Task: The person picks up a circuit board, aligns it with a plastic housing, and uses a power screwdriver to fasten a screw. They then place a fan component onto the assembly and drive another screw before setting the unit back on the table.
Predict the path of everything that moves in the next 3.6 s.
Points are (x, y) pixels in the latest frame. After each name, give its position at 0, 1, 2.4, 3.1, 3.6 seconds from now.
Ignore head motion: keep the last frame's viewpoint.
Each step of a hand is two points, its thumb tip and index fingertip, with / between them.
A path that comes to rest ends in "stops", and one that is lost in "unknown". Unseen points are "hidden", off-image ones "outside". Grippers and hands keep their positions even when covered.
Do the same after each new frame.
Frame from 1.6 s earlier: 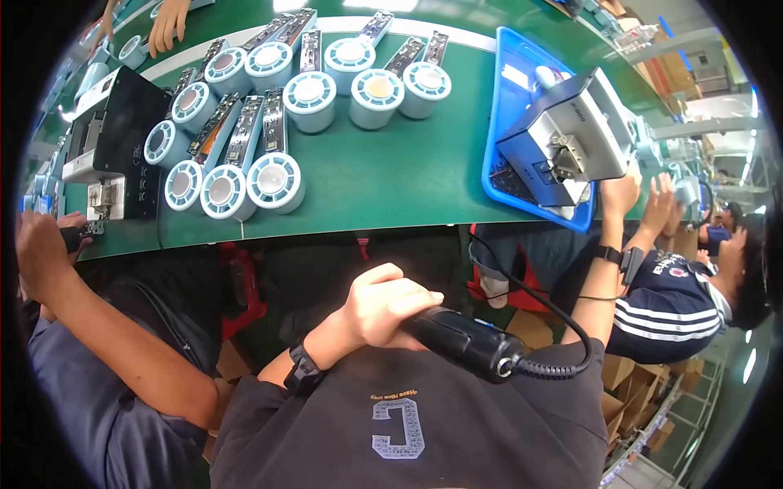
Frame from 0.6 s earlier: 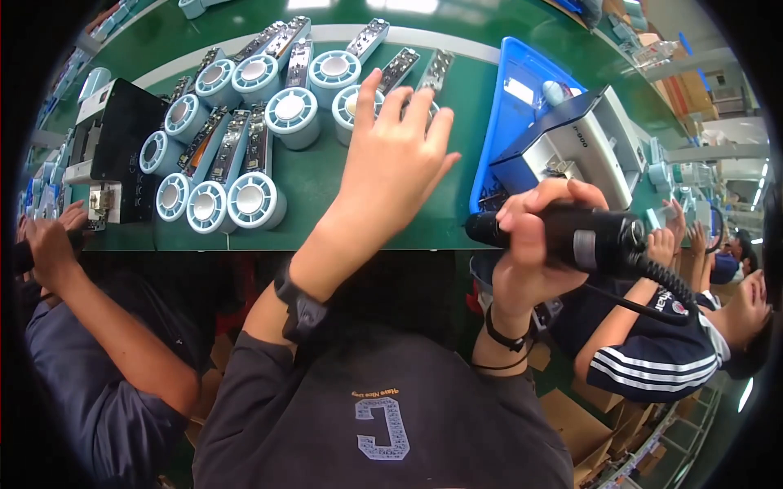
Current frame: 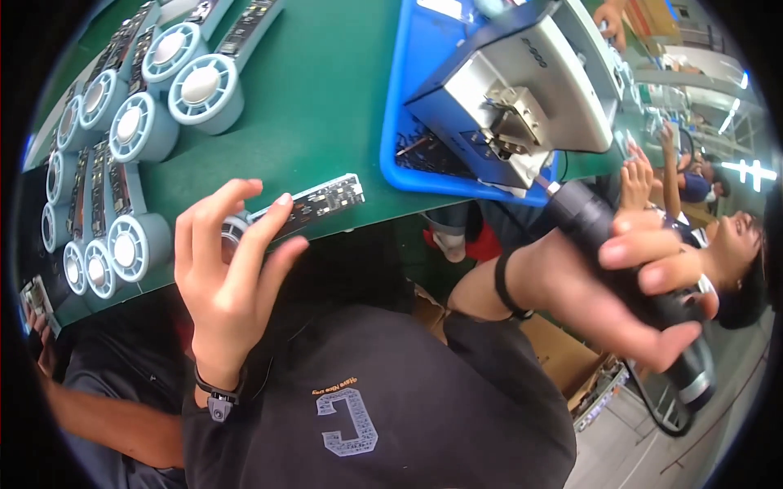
black electric screwdriver: (624, 275) (492, 222) (468, 174) (639, 161) (522, 238)
light blue handheld fan with circuit board: (279, 220) (297, 211) (303, 211) (293, 214) (296, 213)
left hand: (285, 236)/(281, 204) (293, 222)/(289, 198) stops
right hand: (696, 349)/(716, 284) (661, 365)/(606, 257) (628, 246)/(541, 109) (722, 197)/(689, 148) (682, 321)/(630, 227)

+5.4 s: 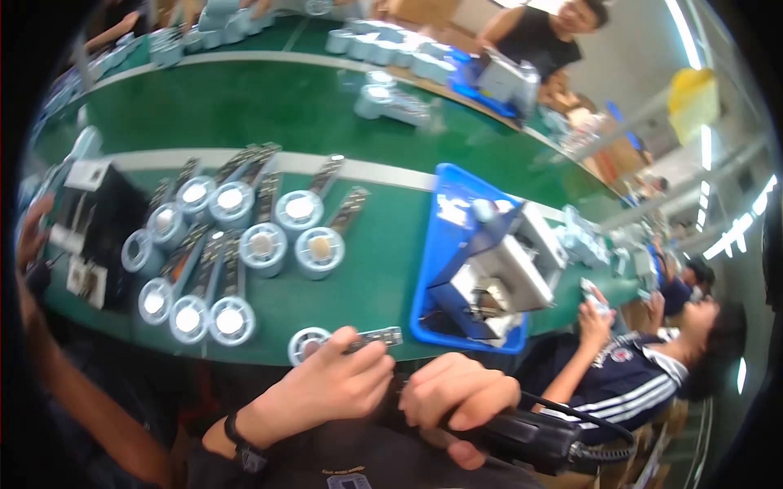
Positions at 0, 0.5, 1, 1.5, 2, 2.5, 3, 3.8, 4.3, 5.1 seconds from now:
black electric screwdriver: (502, 430) (424, 392) (437, 378) (478, 353) (476, 341) (505, 346) (491, 345) (483, 359) (576, 309) (458, 329)
light blue handheld fan with circuit board: (336, 345) (337, 334) (331, 336) (375, 348) (384, 346) (356, 331) (373, 339) (375, 337) (346, 344) (364, 337)
left hand: (369, 377)/(370, 371) (392, 363)/(391, 354) (395, 363)/(393, 357) (392, 352)/(379, 335) (391, 354)/(378, 345) (359, 345)/(362, 328) (369, 348)/(379, 330) (368, 347)/(378, 329) (346, 347)/(339, 314) (369, 346)/(363, 301)
right hand: (456, 454)/(474, 416) (518, 425)/(506, 388) (542, 414)/(485, 410) (568, 365)/(529, 362) (556, 353)/(524, 345) (580, 355)/(549, 309) (561, 361)/(523, 316) (536, 385)/(518, 341) (620, 295)/(602, 283) (503, 278)/(462, 279)

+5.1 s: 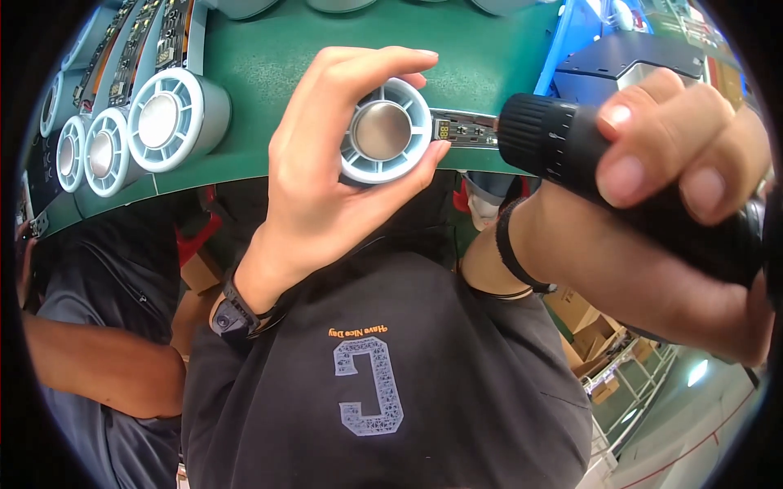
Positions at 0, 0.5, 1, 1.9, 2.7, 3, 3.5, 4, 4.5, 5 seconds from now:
black electric screwdriver: (636, 177) (619, 157) (683, 237) (640, 254) (635, 284) (673, 332) (671, 295) (715, 230) (713, 188) (686, 222)
light blue handheld fan with circuit board: (422, 128) (416, 128) (405, 123) (422, 128) (433, 135) (425, 128) (293, 58) stops
light blue handheld fan with circuit board: hidden hidden hidden hidden outside outside outside (568, 73) (470, 130) (472, 129)
left hand: (424, 142)/(430, 54) (427, 137)/(432, 64) (413, 142)/(417, 70) (423, 145)/(424, 62) (428, 153)/(443, 79) (406, 136)/(426, 72) (541, 22)/(598, 5) (479, 113)/(530, 91) (400, 173)/(435, 139) (419, 152)/(450, 113)
right hand: (746, 155)/(682, 93) (753, 218)/(700, 154) (746, 318)/(726, 263) (732, 322)/(718, 249) (696, 380)/(739, 281) (672, 404)/(735, 321) (699, 331)/(729, 286) (747, 275)/(745, 235) (760, 215)/(735, 194) (761, 266)/(740, 220)

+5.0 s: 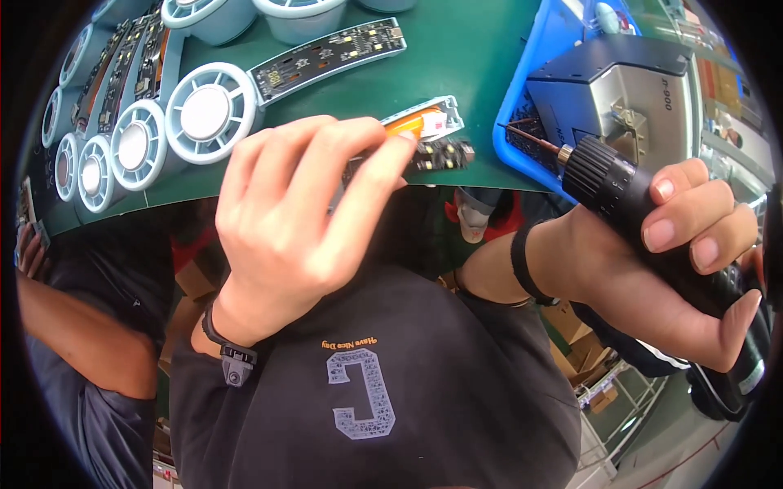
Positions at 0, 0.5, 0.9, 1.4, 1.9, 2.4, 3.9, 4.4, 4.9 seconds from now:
black electric screwdriver: (661, 238) (645, 235) (622, 187) (611, 179) (678, 275) (700, 200) (691, 294) (692, 195) (529, 263)
light blue handheld fan with circuit board: (382, 153) (380, 152) (378, 147) (374, 149) (405, 153) (407, 168) (408, 164) (367, 177) (317, 191)
left hand: (371, 172)/(392, 133) (366, 175)/(389, 137) (374, 174)/(394, 139) (372, 172)/(398, 138) (372, 167)/(392, 139) (364, 173)/(388, 148) (377, 166)/(395, 142) (369, 167)/(362, 119) (383, 176)/(358, 118)
right hand: (753, 287)/(727, 234) (744, 313)/(737, 245) (739, 289)/(734, 185) (731, 254)/(721, 138) (730, 333)/(733, 279) (749, 329)/(738, 282) (731, 355)/(745, 314) (764, 244)/(743, 220) (613, 433)/(665, 406)

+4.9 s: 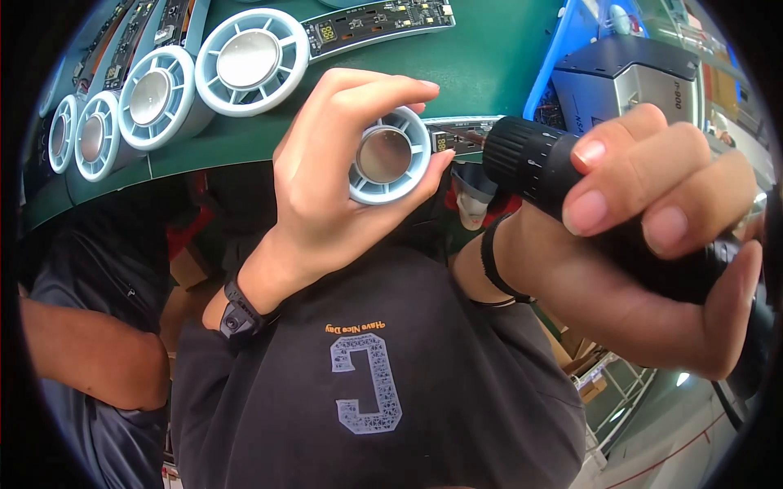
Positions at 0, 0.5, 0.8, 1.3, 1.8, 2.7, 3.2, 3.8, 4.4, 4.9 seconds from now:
black electric screwdriver: (630, 220) (621, 199) (644, 197) (715, 206) (646, 259) (608, 261) (644, 260) (631, 268) (629, 247) (675, 271)
light blue handheld fan with circuit board: (300, 46) (300, 46) (300, 46) (300, 46) (300, 46) (300, 46) (300, 46) (393, 60) hidden hidden
light blue handheld fan with circuit board: (422, 147) (420, 151) (404, 141) (410, 139) (429, 136) (428, 139) (430, 132) (379, 111) hidden hidden
left hand: (435, 150)/(434, 86) (435, 149)/(434, 96) (422, 149)/(423, 96) (422, 146)/(420, 83) (432, 150)/(439, 77) (413, 148)/(438, 91) (425, 146)/(442, 105) (362, 134)/(375, 95) unknown

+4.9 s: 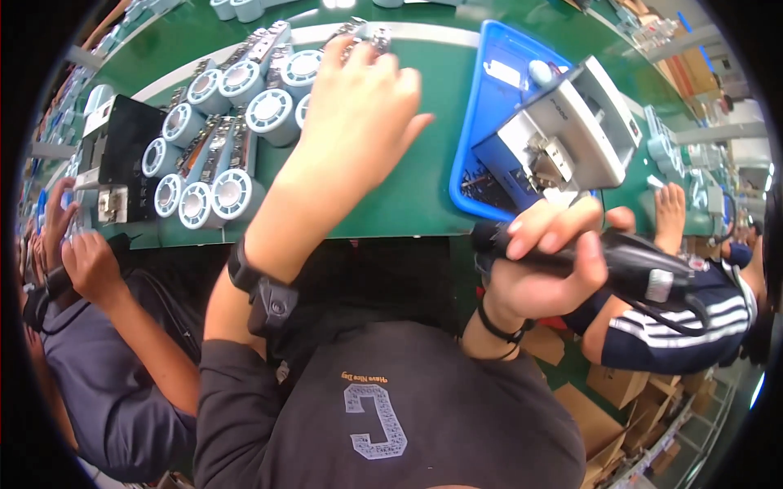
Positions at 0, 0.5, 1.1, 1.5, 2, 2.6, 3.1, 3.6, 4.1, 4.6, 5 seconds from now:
black electric screwdriver: (587, 257) (644, 183) (598, 190) (519, 199) (493, 185) (488, 176) (487, 183) (630, 183) (539, 242) (504, 217) (519, 225)
light blue handheld fan with circuit board: (379, 51) (353, 211) (371, 202) stops
left hand: (412, 118)/(407, 89) (355, 230)/(357, 212) (373, 225)/(381, 204) (374, 225)/(382, 204) (375, 226)/(384, 203) (374, 225)/(382, 198) stops
right hand: (593, 241)/(616, 201) (687, 171)/(675, 132) (688, 183)/(647, 131) (609, 204)/(563, 132) (566, 201)/(524, 125) (580, 208)/(502, 120) (559, 209)/(507, 127) (694, 175)/(669, 144) (634, 250)/(583, 198) (577, 237)/(525, 200) (608, 251)/(547, 194)

